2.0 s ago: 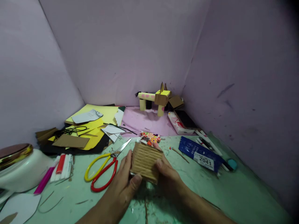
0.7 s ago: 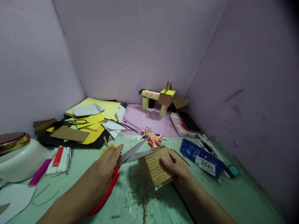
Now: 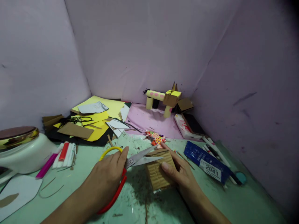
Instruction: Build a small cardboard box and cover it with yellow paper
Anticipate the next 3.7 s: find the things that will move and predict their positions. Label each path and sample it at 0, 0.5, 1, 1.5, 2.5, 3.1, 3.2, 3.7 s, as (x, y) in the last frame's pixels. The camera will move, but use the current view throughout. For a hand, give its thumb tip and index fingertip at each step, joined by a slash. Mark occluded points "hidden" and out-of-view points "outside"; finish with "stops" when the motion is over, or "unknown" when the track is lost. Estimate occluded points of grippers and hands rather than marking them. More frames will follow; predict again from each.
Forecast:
small brown cardboard box: (160, 170) (160, 172) (160, 174) (161, 174) (161, 170) (152, 168) (146, 169) (148, 169)
scissors with red and yellow handles: (123, 167) (123, 167) (122, 167) (124, 168) (120, 166) (110, 149) (106, 152) (106, 152)
left hand: (114, 166)/(128, 149) (111, 167)/(127, 151) (112, 165)/(127, 151) (112, 167)/(128, 153) (116, 167)/(127, 151) (109, 154)/(111, 141) (127, 159)/(126, 141) (140, 178)/(134, 146)
right hand: (162, 162)/(159, 143) (163, 163)/(159, 145) (162, 164)/(159, 146) (161, 166)/(159, 146) (165, 161)/(162, 146) (153, 188)/(161, 160) (146, 189)/(157, 167) (149, 182)/(157, 155)

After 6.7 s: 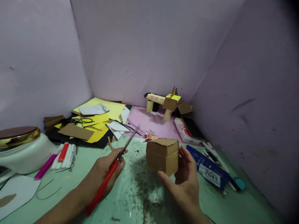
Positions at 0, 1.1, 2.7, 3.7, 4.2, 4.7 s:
small brown cardboard box: (163, 156) (143, 167) (165, 158) (165, 158) (163, 162) (161, 160)
scissors with red and yellow handles: (115, 166) (117, 171) (133, 172) (132, 174) (133, 173) (119, 160)
left hand: (125, 161)/(128, 153) (134, 172)/(127, 153) (125, 180)/(137, 156) (121, 177)/(135, 161) (121, 177)/(135, 162) (117, 158)/(122, 153)

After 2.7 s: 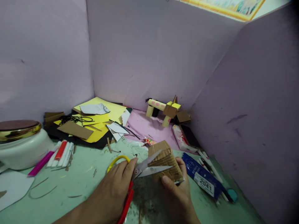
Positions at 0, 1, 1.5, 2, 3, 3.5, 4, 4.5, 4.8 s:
small brown cardboard box: (164, 163) (165, 164) (162, 167) (160, 165) (142, 174) (143, 173) (142, 175) (148, 171) (146, 177)
scissors with red and yellow handles: (132, 175) (131, 177) (132, 176) (118, 161) (106, 163) stops
left hand: (123, 183)/(137, 159) (119, 180)/(134, 164) (119, 179)/(135, 165) (117, 160)/(121, 155) (139, 189)/(134, 151) (135, 192)/(136, 151) (141, 192)/(141, 168) (141, 198)/(136, 148) (141, 201)/(140, 150)
right hand: (166, 176)/(173, 161) (164, 176)/(175, 162) (158, 180)/(172, 166) (169, 170)/(165, 158) (149, 189)/(156, 152) (145, 183)/(148, 154) (135, 192)/(147, 163) (159, 170)/(150, 158) (159, 165)/(146, 162)

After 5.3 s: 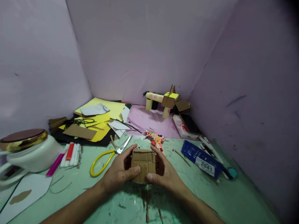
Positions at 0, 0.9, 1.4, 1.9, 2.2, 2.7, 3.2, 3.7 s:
small brown cardboard box: (143, 166) (135, 152) (151, 160) (149, 165) (149, 165) (148, 165) (113, 129) (121, 137)
left hand: (140, 167)/(138, 145) (130, 146)/(139, 151) (131, 150)/(134, 155) (140, 176)/(137, 147) (130, 145)/(132, 139) (144, 148)/(142, 138) (108, 127)/(107, 120) (118, 131)/(113, 125)
right hand: (150, 177)/(150, 147) (155, 175)/(154, 143) (154, 172)/(150, 148) (162, 170)/(157, 141) (166, 151)/(154, 140) (160, 148)/(149, 141) (136, 170)/(141, 149) (126, 214)/(115, 199)

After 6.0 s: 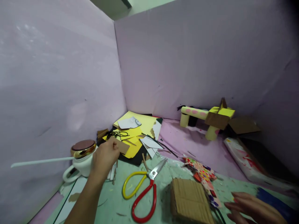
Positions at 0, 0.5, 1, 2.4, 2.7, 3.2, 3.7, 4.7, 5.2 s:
L-shaped yellow paper piece: (132, 133) (132, 133) (132, 133) (132, 133) (128, 133) (128, 133) (142, 133) (190, 186) (192, 186)
left hand: (115, 145)/(117, 146) (132, 155)/(133, 156) (128, 156)/(132, 158) (128, 159)/(133, 159) (129, 160)/(133, 158) (129, 159)/(133, 158) (122, 137)/(127, 140) (150, 166)/(147, 166) (141, 152)/(136, 156)

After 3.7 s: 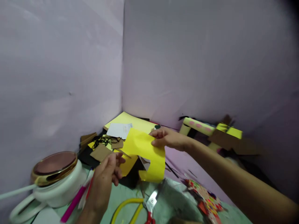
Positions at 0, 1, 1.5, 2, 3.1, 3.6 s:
L-shaped yellow paper piece: (146, 151) outside outside hidden hidden outside
left hand: (117, 153)/(122, 155) (163, 220)/(154, 210) (144, 182)/(136, 188) (134, 170)/(126, 188) outside outside
right hand: (151, 145)/(147, 147) outside outside outside unknown

